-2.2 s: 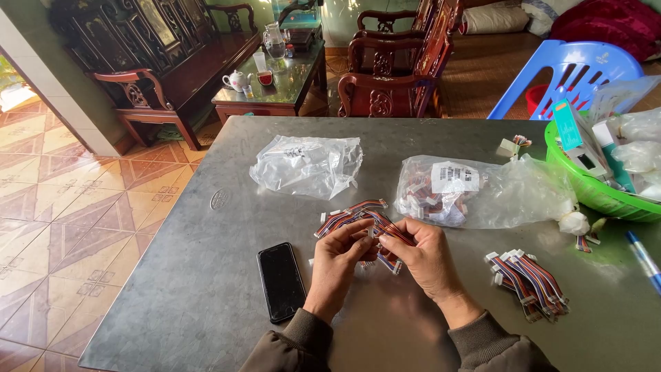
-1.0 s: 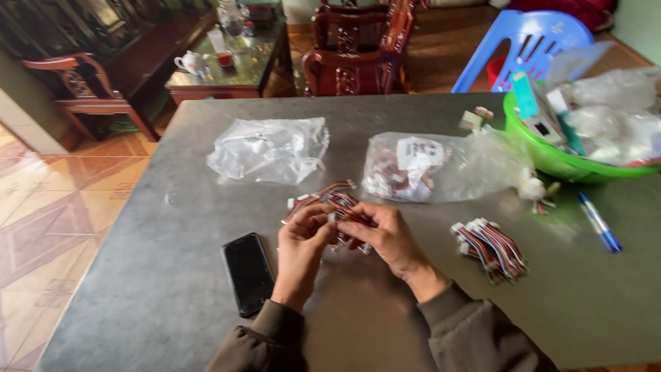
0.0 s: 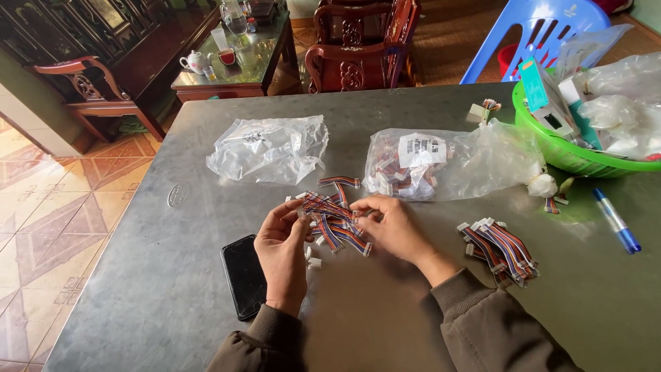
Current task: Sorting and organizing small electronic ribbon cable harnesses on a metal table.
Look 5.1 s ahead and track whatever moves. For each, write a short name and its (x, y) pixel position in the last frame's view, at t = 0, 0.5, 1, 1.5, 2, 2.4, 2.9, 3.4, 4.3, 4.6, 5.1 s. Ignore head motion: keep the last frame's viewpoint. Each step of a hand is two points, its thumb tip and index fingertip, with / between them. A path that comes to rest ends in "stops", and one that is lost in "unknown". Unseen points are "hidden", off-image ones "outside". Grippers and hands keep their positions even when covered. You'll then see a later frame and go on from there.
multicolored ribbon cable with white connectors: (330, 211) (347, 221) (347, 217) (349, 215) stops
left hand: (307, 216)/(300, 200) (329, 225)/(327, 208) (333, 229)/(331, 212) (331, 219)/(332, 213) (332, 217)/(335, 217) (333, 218)/(337, 219) (335, 227)/(338, 210) stops
right hand: (357, 221)/(351, 209) (367, 184)/(354, 202) (340, 224)/(341, 226) (342, 220)/(345, 226) (340, 221)/(345, 226) (342, 223)/(347, 224) (346, 220)/(347, 219) (350, 221)/(352, 222) (356, 223)/(354, 229) (355, 222)/(353, 227) (353, 220)/(349, 223)

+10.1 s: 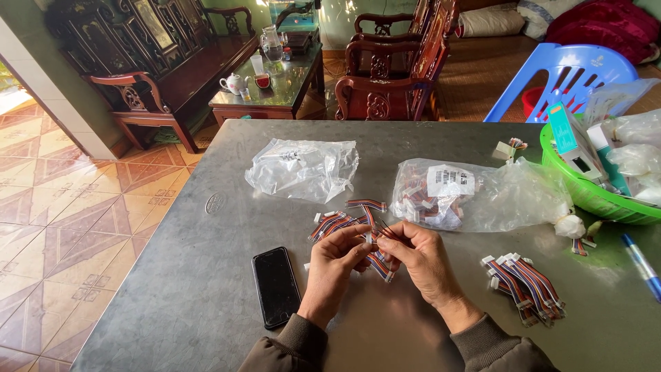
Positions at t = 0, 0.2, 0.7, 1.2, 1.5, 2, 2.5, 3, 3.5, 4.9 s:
multicolored ribbon cable with white connectors: (386, 235) (387, 235) (388, 249) (382, 239) (381, 240) (379, 239) (380, 239) (382, 240) stops
left hand: (369, 244)/(371, 228) (368, 244)/(371, 227) (364, 241)/(364, 232) (367, 242)/(365, 234) (367, 239)/(367, 236) (368, 238)/(368, 244) (370, 239)/(368, 245) (371, 242)/(370, 248) (375, 243)/(373, 247) (375, 250)/(373, 229)
right hand: (381, 240)/(382, 248) (378, 242)/(381, 247) (393, 224)/(377, 240) (377, 247)/(375, 251) (381, 242)/(378, 248) (380, 243)/(377, 249) (380, 244)/(377, 248) (384, 243)/(383, 248) stops

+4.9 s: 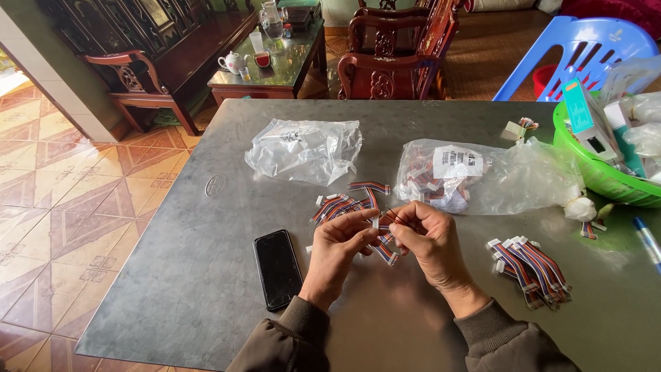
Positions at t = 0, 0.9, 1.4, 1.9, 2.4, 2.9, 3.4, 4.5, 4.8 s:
left hand: (379, 232)/(377, 211) (374, 228)/(373, 207) (375, 228)/(374, 207) (374, 228)/(373, 208) (376, 229)/(374, 210) (373, 227)/(374, 211) (374, 227)/(376, 212) (372, 221)/(370, 222) (372, 220)/(369, 227)
right hand: (391, 226)/(396, 232) (385, 221)/(389, 228) (386, 222)/(390, 227) (385, 224)/(389, 228) (385, 225)/(390, 229) (387, 224)/(388, 231) (384, 224)/(388, 234) (383, 225)/(380, 231) (382, 225)/(379, 232)

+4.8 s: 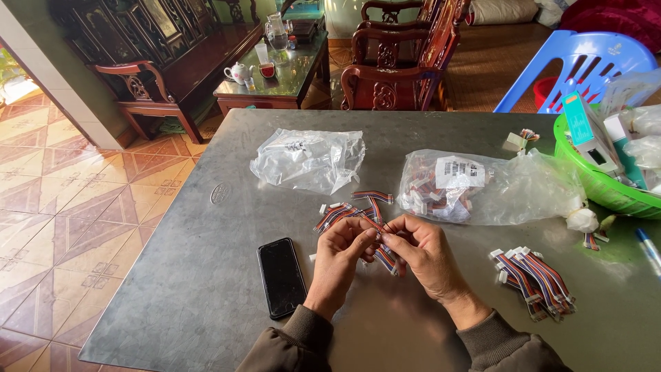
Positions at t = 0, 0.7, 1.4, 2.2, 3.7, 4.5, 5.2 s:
left hand: (375, 229)/(372, 236) (379, 233)/(377, 237) (378, 238)/(383, 223) stops
right hand: (385, 234)/(382, 242) (392, 234)/(392, 242) (398, 237)/(402, 246) (396, 236)/(403, 245) (394, 234)/(394, 239) stops

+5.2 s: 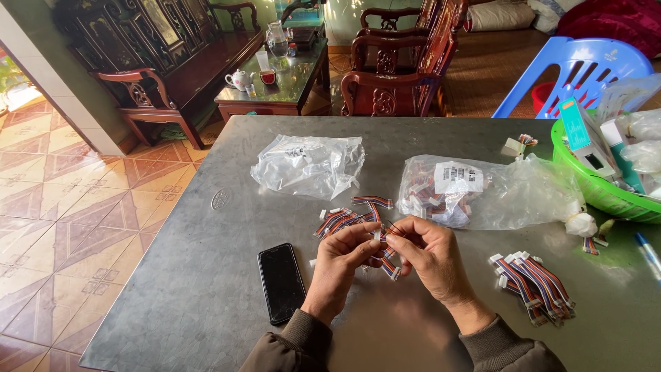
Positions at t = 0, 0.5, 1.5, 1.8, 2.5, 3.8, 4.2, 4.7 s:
left hand: (378, 242)/(381, 225) (375, 240)/(373, 233) (376, 235)/(376, 241) (377, 237)/(376, 243) (382, 249)/(382, 232) stops

